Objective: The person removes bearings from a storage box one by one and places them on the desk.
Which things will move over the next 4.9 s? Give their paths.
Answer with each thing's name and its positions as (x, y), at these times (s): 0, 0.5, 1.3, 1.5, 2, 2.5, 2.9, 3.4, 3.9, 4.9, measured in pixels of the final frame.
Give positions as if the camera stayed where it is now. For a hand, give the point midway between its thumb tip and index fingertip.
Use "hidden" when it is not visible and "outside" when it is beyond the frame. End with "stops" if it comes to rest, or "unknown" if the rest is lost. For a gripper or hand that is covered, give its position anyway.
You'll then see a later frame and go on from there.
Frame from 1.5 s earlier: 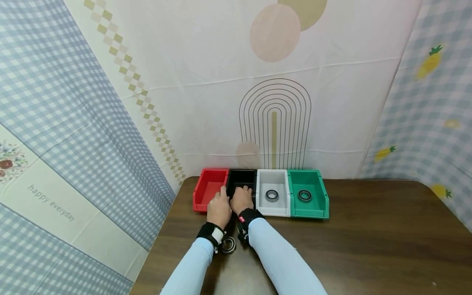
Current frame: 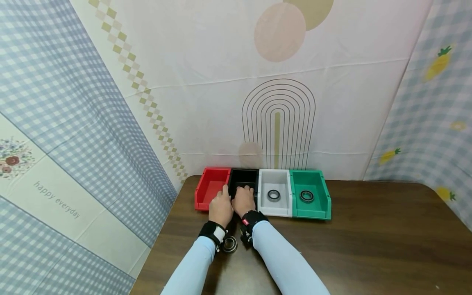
metal ball bearing: hidden hidden (239, 187) (238, 188) (236, 192) (235, 197) (235, 199) (236, 203) (238, 210) (247, 224)
right hand: (237, 195) (237, 193) (237, 191) (236, 192) (236, 194) (235, 196) (236, 199) (236, 203) (239, 209) (246, 222)

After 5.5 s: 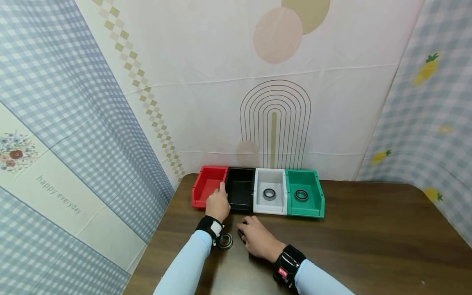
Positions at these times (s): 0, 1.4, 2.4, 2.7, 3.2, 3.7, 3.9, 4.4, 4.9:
right hand: (241, 231) (245, 242) (247, 244) (247, 244) (247, 245) (248, 245) (248, 245) (251, 238) (250, 237)

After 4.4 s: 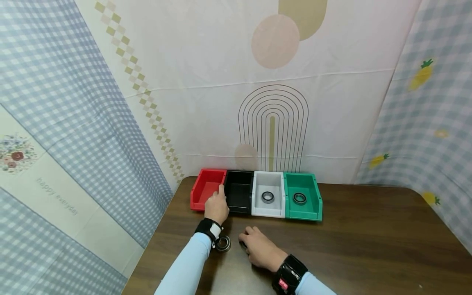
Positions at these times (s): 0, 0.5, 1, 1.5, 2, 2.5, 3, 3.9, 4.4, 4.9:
left hand: (226, 192) (226, 192) (226, 192) (226, 193) (226, 192) (226, 193) (227, 192) (240, 212) (241, 218) (240, 219)
right hand: (245, 247) (245, 246) (244, 246) (243, 245) (243, 241) (252, 230) (261, 226) (273, 222) (274, 223) (277, 225)

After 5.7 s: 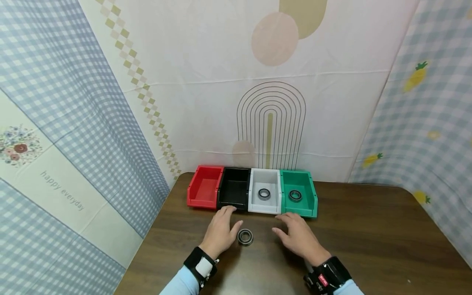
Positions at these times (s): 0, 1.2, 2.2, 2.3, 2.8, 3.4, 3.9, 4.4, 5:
left hand: (241, 214) (254, 190) stops
right hand: (276, 223) (277, 227) (278, 227) (278, 227) (276, 226) (271, 223) (265, 213) (262, 203) (259, 200)

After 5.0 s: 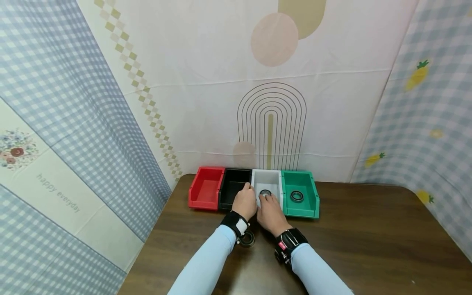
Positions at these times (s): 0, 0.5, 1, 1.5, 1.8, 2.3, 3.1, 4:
right hand: (260, 201) (260, 196) (260, 191) (261, 197) (260, 197) (260, 195) stops

